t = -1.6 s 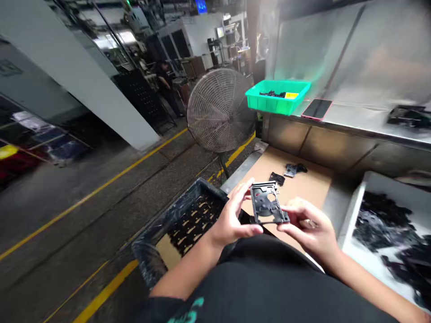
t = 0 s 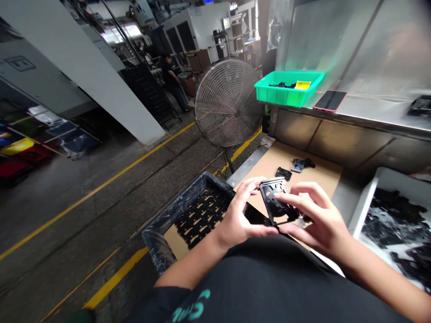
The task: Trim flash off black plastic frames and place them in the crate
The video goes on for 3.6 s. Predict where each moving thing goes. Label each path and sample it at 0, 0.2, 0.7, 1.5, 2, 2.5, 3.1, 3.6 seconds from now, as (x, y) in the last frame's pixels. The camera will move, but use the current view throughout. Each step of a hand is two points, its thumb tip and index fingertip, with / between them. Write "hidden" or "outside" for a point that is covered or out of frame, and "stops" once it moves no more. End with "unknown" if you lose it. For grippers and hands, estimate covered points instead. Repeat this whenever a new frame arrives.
black plastic frame: (279, 202) (276, 204) (273, 208) (256, 212) (229, 216) (212, 209) (194, 230) (220, 208)
trimming knife with pale handle: (299, 227) (292, 230) (308, 225) (288, 206) (257, 206) (232, 208) (217, 223) hidden
left hand: (278, 240)/(262, 179) (277, 242)/(261, 182) (273, 255)/(256, 185) (255, 263)/(233, 191) (227, 274)/(206, 195) (203, 229)/(206, 193) (200, 232)/(195, 225) (221, 216)/(221, 199)
right hand: (280, 226)/(276, 197) (276, 228)/(271, 200) (279, 235)/(277, 206) (269, 210)/(264, 180) (239, 209)/(238, 187) (215, 211)/(222, 193) (206, 225)/(212, 227) unknown

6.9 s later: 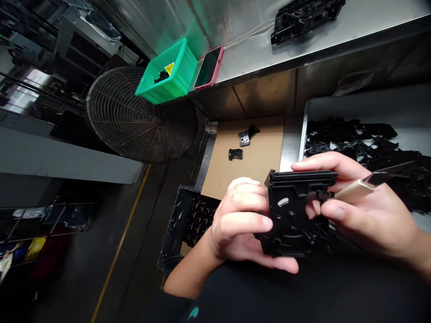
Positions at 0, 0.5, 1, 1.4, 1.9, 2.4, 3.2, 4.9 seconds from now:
black plastic frame: (298, 214) (301, 218) (284, 219) (250, 231) (226, 215) (229, 215) (247, 206) (273, 202)
trimming knife with pale handle: (360, 187) (364, 195) (347, 197) (302, 217) (288, 238) (315, 248) (314, 222) (315, 249)
left hand: (270, 264)/(259, 206) (274, 243)/(256, 194) (279, 286)/(229, 184) (242, 311)/(201, 200) (238, 284)/(175, 201) (244, 280)/(179, 203) (248, 254)/(225, 175) (290, 256)/(242, 187)
right hand: (320, 213)/(300, 170) (320, 218)/(300, 176) (311, 206)/(282, 172) (265, 237)/(256, 182) (254, 242)/(240, 208) (264, 243)/(257, 232) (271, 223)/(275, 211) (281, 222)/(263, 205)

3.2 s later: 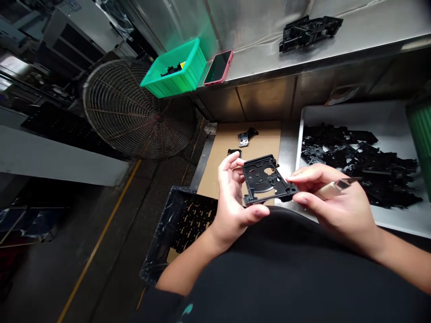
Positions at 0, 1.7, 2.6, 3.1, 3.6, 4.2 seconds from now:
black plastic frame: (265, 180) (291, 176) (236, 189) (188, 212) (194, 251) (196, 268)
trimming knife with pale handle: (331, 188) (335, 209) (272, 200) (206, 224) (201, 241) (208, 242)
left hand: (272, 219)/(241, 155) (305, 229)/(264, 158) unknown
right hand: (289, 196)/(291, 185) (297, 197)/(284, 174) (255, 206)/(248, 187) (198, 230)/(192, 225) (196, 250)/(199, 246) (203, 249)/(207, 248)

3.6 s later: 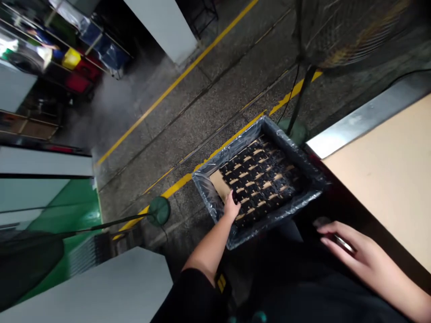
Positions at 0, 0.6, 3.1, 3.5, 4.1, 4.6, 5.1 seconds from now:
black plastic frame: (281, 216) (231, 199) hidden hidden hidden hidden hidden
trimming knife with pale handle: (342, 242) (323, 233) hidden hidden hidden hidden hidden
right hand: (324, 243)/(320, 235) (307, 232)/(305, 231) unknown

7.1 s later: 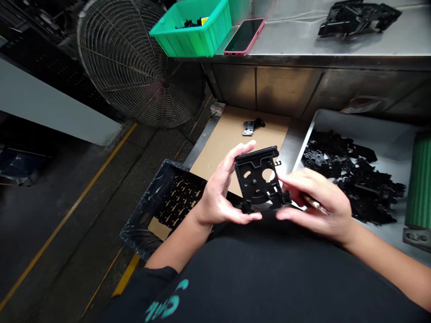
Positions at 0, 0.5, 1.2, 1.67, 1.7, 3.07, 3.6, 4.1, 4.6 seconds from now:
black plastic frame: (261, 180) (265, 175) (272, 167) (268, 174) (269, 173) (255, 168) (192, 182) (142, 199) (165, 217)
trimming knife with pale handle: (315, 205) (322, 198) (315, 173) (318, 191) (320, 190) (304, 172) (223, 183) (161, 199) (165, 216)
left hand: (265, 224)/(243, 146) (268, 215)/(248, 145) (261, 170)/(269, 161) (268, 210)/(253, 146) (269, 210)/(254, 146) (261, 218)/(238, 146) (195, 226)/(168, 161) (141, 237)/(127, 183) (170, 216)/(164, 214)
right hand: (278, 212)/(281, 176) (277, 202)/(282, 179) (278, 176)/(285, 168) (282, 197)/(284, 183) (283, 197)/(285, 183) (277, 175)/(274, 156) (211, 191)/(205, 191) (152, 209)/(151, 211) (159, 223)/(163, 219)

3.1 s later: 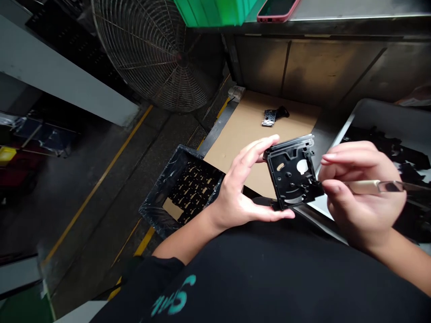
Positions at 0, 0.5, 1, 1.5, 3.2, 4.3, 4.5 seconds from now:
black plastic frame: (294, 172) (213, 179) (160, 187) (178, 200) hidden hidden hidden
black plastic frame: (269, 118) (269, 118) (269, 118) hidden hidden (296, 162) (294, 162)
trimming knife with pale handle: (369, 187) (251, 185) (179, 191) (179, 202) (205, 185) (309, 189) (330, 161)
left hand: (296, 232)/(276, 143) (215, 227)/(189, 153) (159, 225)/(144, 169) (183, 200)/(176, 197) (209, 184)/(211, 183) (301, 176)/(279, 135) (296, 174)/(278, 136)
right hand: (320, 183)/(324, 160) (235, 191)/(227, 190) (169, 198)/(168, 201) (173, 207)/(177, 204) unknown

